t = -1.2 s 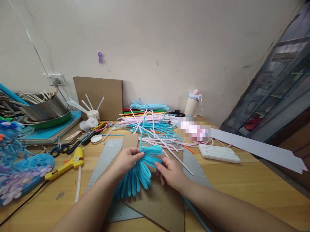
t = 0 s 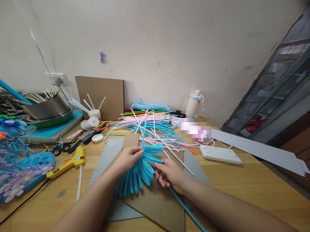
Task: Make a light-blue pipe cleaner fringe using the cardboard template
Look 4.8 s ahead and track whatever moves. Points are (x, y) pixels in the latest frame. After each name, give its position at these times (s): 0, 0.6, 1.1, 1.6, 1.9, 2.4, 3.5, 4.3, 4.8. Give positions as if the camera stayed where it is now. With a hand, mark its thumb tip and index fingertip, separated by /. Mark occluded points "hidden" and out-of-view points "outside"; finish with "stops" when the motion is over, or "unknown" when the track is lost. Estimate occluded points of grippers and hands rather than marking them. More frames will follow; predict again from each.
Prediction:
light-blue pipe cleaner fringe: (139, 169) (140, 171) (141, 169) (142, 171) (144, 173) (143, 177) (145, 165) (152, 172) (152, 175)
left hand: (146, 152)/(147, 153) (146, 159)/(144, 159) (146, 154)/(148, 154) (147, 159)/(152, 163) (148, 159)/(154, 159) (155, 165)/(156, 166) (137, 146)/(135, 143) (150, 157)/(155, 152) (154, 164)/(154, 167)
right hand: (154, 163)/(155, 168) (152, 168)/(152, 166) (155, 173)/(153, 170) (169, 158)/(163, 152) (161, 163)/(157, 161) (159, 166)/(157, 166) (163, 155)/(162, 159) (163, 162)/(160, 163) (162, 164)/(156, 163)

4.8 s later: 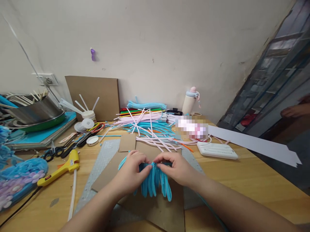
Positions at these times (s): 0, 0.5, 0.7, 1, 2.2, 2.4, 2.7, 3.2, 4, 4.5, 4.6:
light-blue pipe cleaner fringe: (149, 177) (150, 178) (151, 179) (153, 180) (151, 171) (151, 170) (149, 169) (147, 174) (148, 174) (144, 175) (144, 175)
left hand: (151, 165)/(151, 168) (151, 167)/(152, 170) (151, 167)/(153, 170) (152, 167)/(152, 170) (149, 177)/(153, 173) (149, 181)/(150, 174) (143, 183)/(146, 182) (144, 191)/(148, 192) (145, 193)/(145, 186) (137, 185)/(139, 184) (137, 186)/(137, 185)
right hand: (159, 165)/(153, 165) (157, 167)/(154, 168) (156, 168)/(154, 169) (156, 167)/(156, 170) (154, 165)/(157, 167) (154, 165)/(158, 166) (153, 166)/(158, 168) (155, 171)/(160, 174) (155, 168)/(158, 173) (152, 167)/(155, 174) (152, 168)/(154, 174)

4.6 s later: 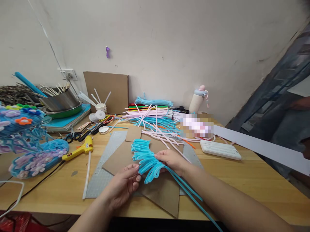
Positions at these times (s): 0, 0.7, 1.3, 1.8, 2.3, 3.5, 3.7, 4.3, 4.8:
light-blue pipe cleaner fringe: (146, 160) (148, 159) (146, 160) (146, 160) (146, 160) (147, 160) (149, 160) (142, 158) (134, 167)
left hand: (139, 167)/(139, 167) (142, 168)/(141, 162) (138, 169)/(141, 163) (138, 169)/(140, 166) (139, 170)/(141, 168) (134, 156)/(133, 151) (144, 144)/(146, 137) (136, 140)/(134, 141) (131, 147)/(130, 142)
right hand: (154, 155)/(155, 161) (154, 153)/(152, 159) (153, 159)/(153, 166) (153, 160)/(152, 167) (153, 160)/(152, 167) (160, 163)/(159, 161) (168, 171)/(166, 166) (168, 153)/(166, 157) (160, 160)/(159, 160)

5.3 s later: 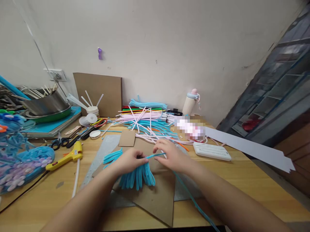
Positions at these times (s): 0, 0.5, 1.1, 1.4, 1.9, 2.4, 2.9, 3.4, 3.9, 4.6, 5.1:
light-blue pipe cleaner fringe: (132, 173) (134, 177) (136, 177) (138, 183) (137, 178) (137, 176) (138, 176) (138, 176) (139, 177) (134, 169) (133, 167)
left hand: (148, 160)/(145, 164) (150, 159)/(148, 164) (150, 159)/(147, 164) (153, 169)/(152, 174) (151, 162)/(149, 165) (150, 159)/(149, 162) (151, 159)/(150, 162) (152, 161)/(151, 165) (152, 160)/(150, 164) (146, 151)/(144, 153) (144, 148)/(142, 150)
right hand: (156, 159)/(154, 155) (154, 159)/(154, 162) (155, 159)/(153, 159) (155, 158)/(153, 159) (153, 160)/(151, 162) (151, 157)/(153, 161) (151, 158)/(151, 158) (151, 160)/(151, 159) (150, 159)/(151, 159) (153, 163)/(154, 166) (152, 163)/(157, 168)

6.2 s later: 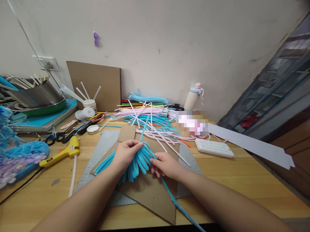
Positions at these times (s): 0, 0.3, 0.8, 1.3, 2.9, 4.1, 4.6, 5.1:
light-blue pipe cleaner fringe: (134, 164) (134, 163) (136, 169) (137, 173) (128, 165) (137, 169) (139, 181) (138, 179)
small cardboard template: (127, 133) (127, 133) (127, 133) (127, 133) (125, 129) hidden (160, 174) (160, 174)
left hand: (144, 143)/(142, 146) (144, 143)/(142, 145) (151, 155)/(150, 156) (152, 157)/(152, 158) (143, 150)/(147, 149) (150, 156)/(148, 156) (151, 168)/(150, 169) (152, 166)/(150, 166)
right hand: (148, 159)/(151, 166) (146, 163)/(149, 166) (164, 143)/(164, 148) (153, 154)/(155, 157) (127, 139)/(128, 137) (152, 155)/(151, 155) (152, 166)/(149, 165) (159, 166)/(154, 151)

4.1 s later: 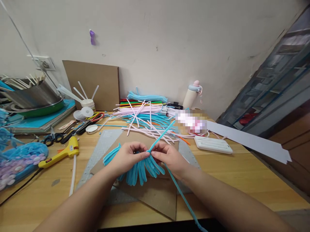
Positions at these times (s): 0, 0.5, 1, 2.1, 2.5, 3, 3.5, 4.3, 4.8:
light-blue pipe cleaner fringe: (137, 168) (139, 179) (138, 177) (129, 189) (131, 187) (132, 180) (129, 169) (134, 172) (129, 169)
left hand: (150, 154)/(148, 154) (151, 166)/(150, 167) (152, 164)/(149, 164) (147, 183)/(149, 181) (149, 178)/(146, 179) (148, 167)/(145, 170) (147, 154)/(146, 157) (147, 154)/(145, 158) (144, 154)/(143, 155)
right hand: (152, 153)/(151, 153) (152, 164)/(149, 163) (158, 164)/(153, 149) (151, 182)/(155, 178) (154, 176)/(154, 174) (151, 167)/(151, 167) (149, 153)/(151, 155) (145, 156)/(146, 156) (156, 163)/(156, 150)

